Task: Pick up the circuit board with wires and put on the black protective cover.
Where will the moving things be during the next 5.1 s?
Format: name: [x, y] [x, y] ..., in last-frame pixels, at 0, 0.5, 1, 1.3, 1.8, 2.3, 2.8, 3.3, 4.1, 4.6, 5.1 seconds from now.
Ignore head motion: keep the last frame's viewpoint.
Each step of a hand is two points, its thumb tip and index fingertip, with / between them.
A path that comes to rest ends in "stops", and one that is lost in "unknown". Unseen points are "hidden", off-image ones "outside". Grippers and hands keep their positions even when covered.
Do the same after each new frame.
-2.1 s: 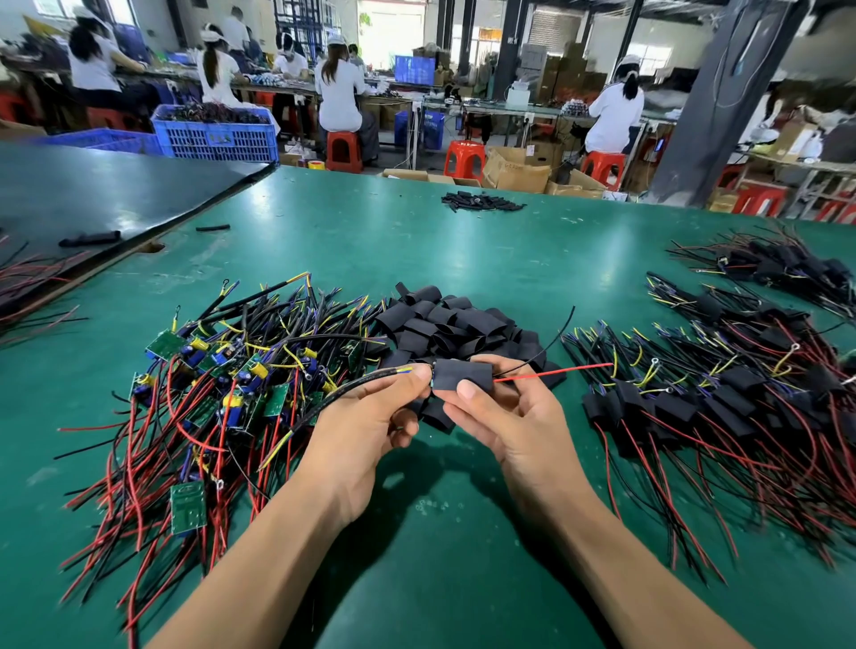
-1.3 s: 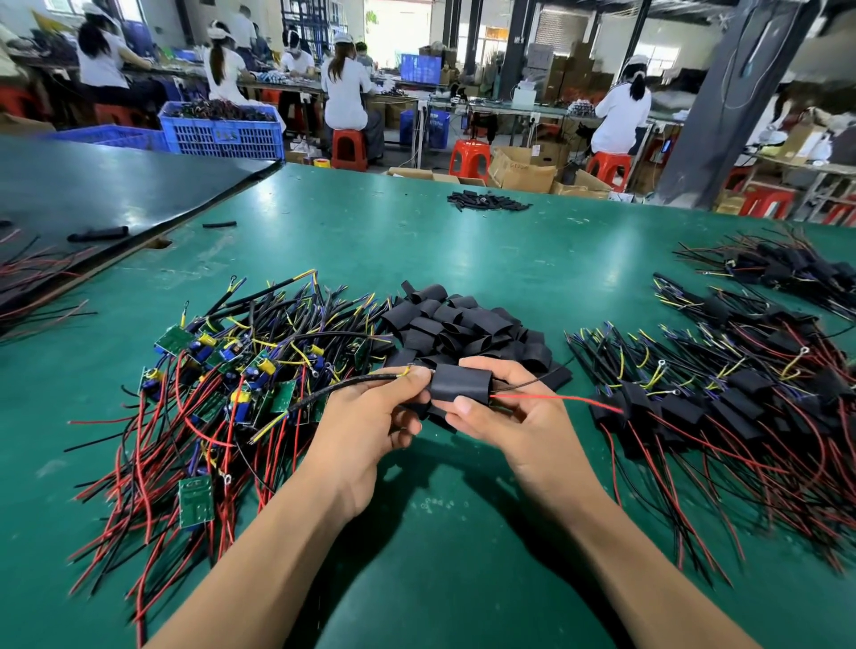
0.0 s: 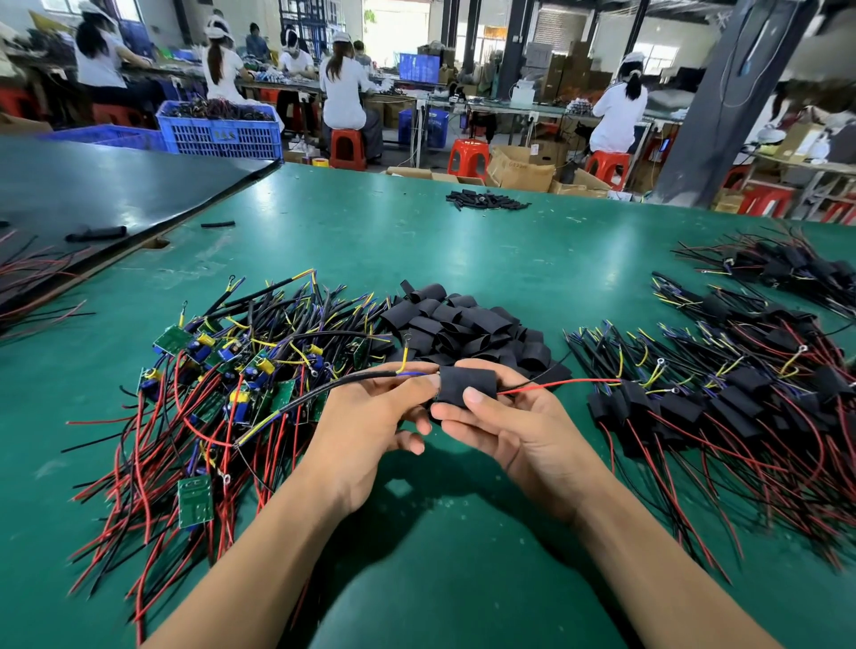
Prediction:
circuit board with wires: [457, 385] [457, 394] [445, 389] [446, 378] [438, 378] [444, 379] [460, 373] [458, 388] [578, 391] [641, 393] [641, 393]
black protective sleeve: [468, 385] [465, 394] [453, 389] [455, 378] [446, 378] [452, 381] [467, 373] [467, 390] [580, 393] [642, 394] [642, 394]
left hand: [438, 383]/[440, 376] [452, 396]/[439, 388] [440, 376]/[428, 385] [432, 370]/[425, 375] [426, 363]/[420, 375] [426, 376]/[428, 372] [417, 375]/[429, 370] [421, 367]/[428, 364] [422, 382]/[434, 387] [440, 408]/[446, 417] [417, 418]/[426, 414]
right hand: [463, 400]/[453, 369] [459, 402]/[445, 382] [461, 388]/[451, 368] [481, 376]/[461, 356] [466, 384]/[454, 365] [468, 386]/[457, 360] [521, 348]/[479, 361] [463, 385]/[440, 417] [629, 351]/[588, 340] [586, 356]/[570, 350] [544, 369]/[535, 362]

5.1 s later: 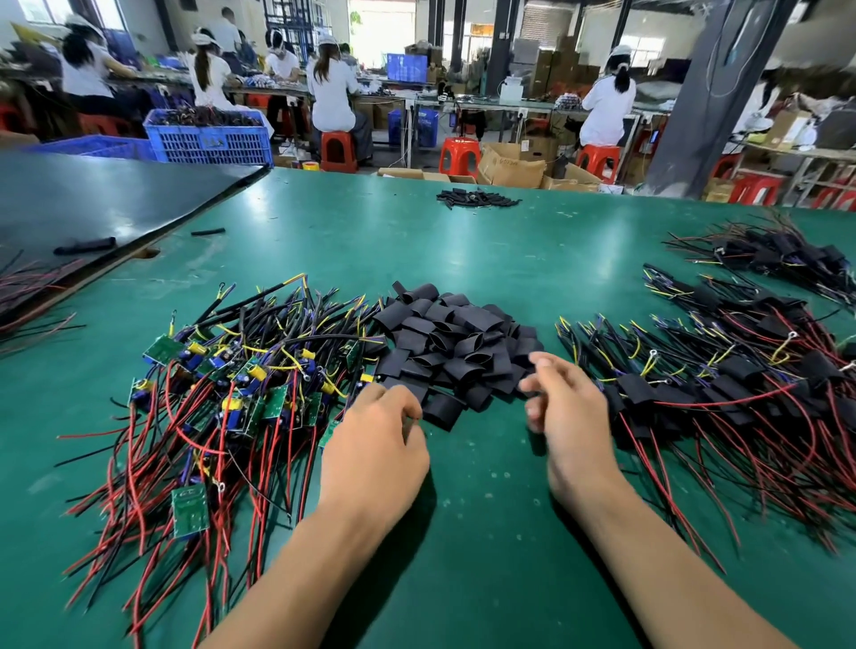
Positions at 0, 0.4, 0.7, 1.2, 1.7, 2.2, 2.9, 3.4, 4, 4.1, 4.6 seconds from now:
circuit board with wires: hidden hidden hidden [371, 385] [391, 407] [454, 357] [416, 390] [411, 371] [395, 372] [394, 371] [385, 361]
black protective sleeve: [443, 409] [443, 409] [443, 409] [443, 409] [443, 409] [443, 409] [443, 409] [446, 414] [448, 429] [453, 430] [488, 393]
left hand: [412, 419]/[421, 414] [382, 396]/[385, 384] [372, 426]/[368, 387] [350, 408]/[360, 365] [365, 401]/[386, 376] [398, 370]/[402, 401] [420, 364]/[442, 379] [402, 354]/[418, 331] [382, 367]/[390, 353] [382, 366]/[388, 351] [397, 372]/[393, 343]
right hand: [538, 364]/[529, 358] [537, 367]/[526, 364] [482, 392]/[472, 394] [457, 427]/[460, 401] [428, 453]/[438, 437] [479, 382]/[486, 391] [463, 396]/[455, 411] [449, 440]/[453, 421] [443, 443]/[442, 420] [447, 442]/[445, 405] [484, 402]/[485, 390]

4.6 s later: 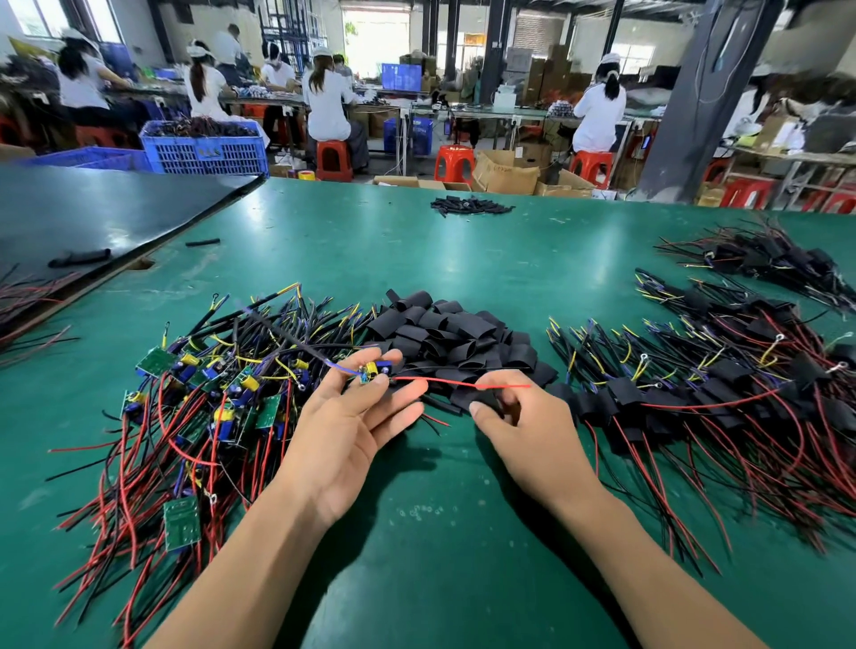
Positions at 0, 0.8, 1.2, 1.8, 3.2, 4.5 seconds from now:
circuit board with wires: [376, 371] [361, 366] [350, 363] [357, 366] [379, 360] [428, 370]
black protective sleeve: [479, 400] [471, 392] [515, 354] [517, 354] [489, 361] [462, 373]
left hand: [388, 381]/[383, 352] [374, 376]/[370, 351] [361, 372]/[357, 350] [368, 378]/[365, 353] [385, 368]/[387, 344] [427, 390]/[429, 379]
right hand: [476, 410]/[476, 398] [469, 404]/[465, 386] [508, 365]/[507, 345] [510, 364]/[509, 348] [478, 377]/[494, 376] [454, 388]/[458, 355]

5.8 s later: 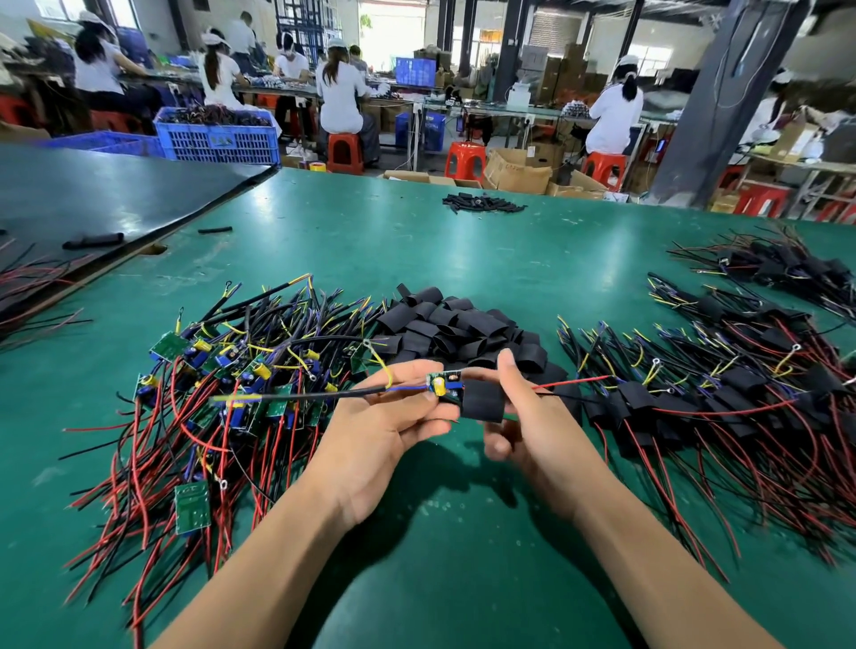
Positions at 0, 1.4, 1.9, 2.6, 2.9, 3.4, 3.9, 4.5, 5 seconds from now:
circuit board with wires: [445, 385] [454, 394] [452, 395] [448, 389] [449, 393] [456, 404] [445, 400] [446, 386] [439, 382]
black protective sleeve: [483, 400] [474, 396] [469, 400] [464, 391] [464, 396] [487, 402] [476, 397] [465, 384] [462, 380]
left hand: [436, 402]/[440, 374] [440, 399]/[440, 386] [442, 399]/[437, 383] [438, 396]/[435, 377] [435, 392]/[432, 385] [450, 392]/[437, 412] [443, 387]/[434, 401] [438, 387]/[442, 395] [435, 388]/[441, 379]
right hand: [497, 350]/[455, 372] [472, 391]/[465, 370] [464, 392]/[461, 388] [464, 387]/[442, 383] [468, 374]/[447, 403] [489, 368]/[445, 384] [486, 363]/[465, 380] [479, 370]/[464, 387] [476, 375]/[457, 368]

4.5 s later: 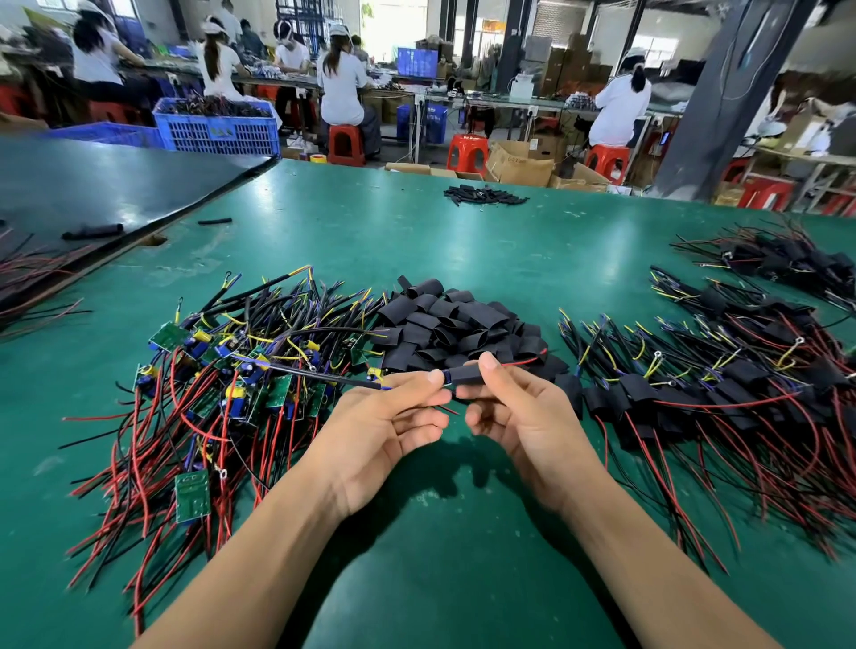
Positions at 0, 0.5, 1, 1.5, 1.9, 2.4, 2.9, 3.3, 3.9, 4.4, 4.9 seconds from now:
black protective sleeve: [467, 375] [463, 371] [461, 373] stops
left hand: [439, 377]/[443, 385] [436, 379]/[443, 370] [435, 375]/[443, 363] [432, 370]/[438, 360] [431, 375]/[435, 363] [431, 373]/[432, 364] [436, 377]/[435, 365] [436, 374]/[438, 368] [432, 364]/[442, 357] [430, 356]/[450, 349] [424, 376]/[427, 373]
right hand: [480, 361]/[466, 378] [478, 366]/[458, 359] [475, 368]/[456, 364] [465, 373]/[442, 368] [458, 377]/[454, 359] [459, 382]/[461, 383] [461, 384]/[464, 376] [463, 373]/[460, 376] [474, 365]/[468, 361] [467, 369]/[463, 363] [475, 368]/[470, 363]

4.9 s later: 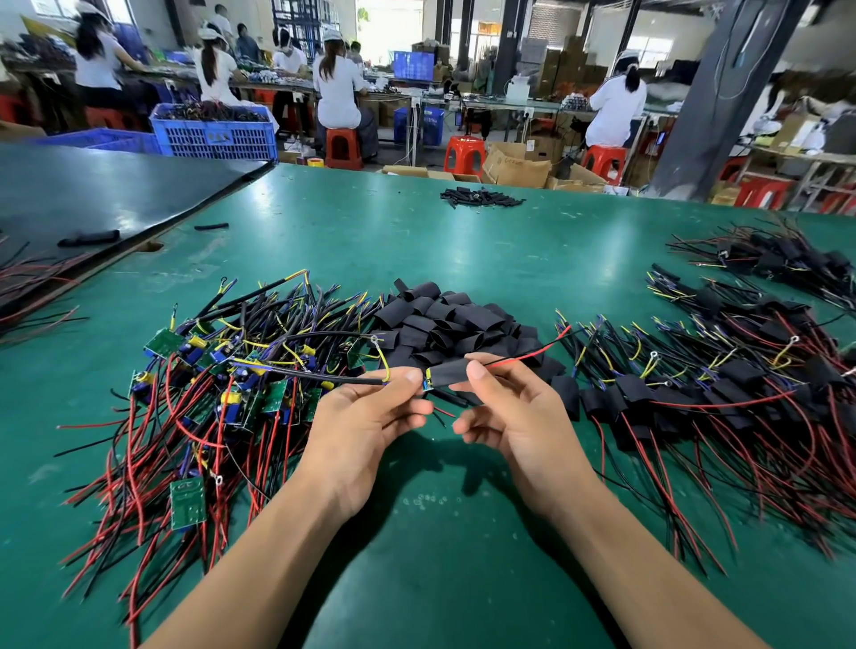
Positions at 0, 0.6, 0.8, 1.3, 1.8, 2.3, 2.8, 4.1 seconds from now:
circuit board with wires: [436, 377] [437, 381] [443, 378] [455, 374] [449, 375] [442, 372] [442, 377] [439, 384]
black protective sleeve: [449, 373] [449, 377] [454, 373] [466, 367] [457, 371] [454, 369] [452, 379] [447, 384]
left hand: [419, 379]/[422, 376] [414, 375]/[420, 379] [425, 380]/[426, 377] [447, 404]/[445, 376] [440, 395]/[448, 367] [432, 381]/[445, 378] [429, 384]/[446, 376] [415, 370]/[423, 366]
right hand: [469, 371]/[464, 366] [453, 389]/[456, 369] [454, 386]/[454, 372] [450, 391]/[446, 378] [449, 388]/[438, 395] [449, 376]/[449, 395] [470, 368]/[449, 394] [464, 386]/[449, 368]

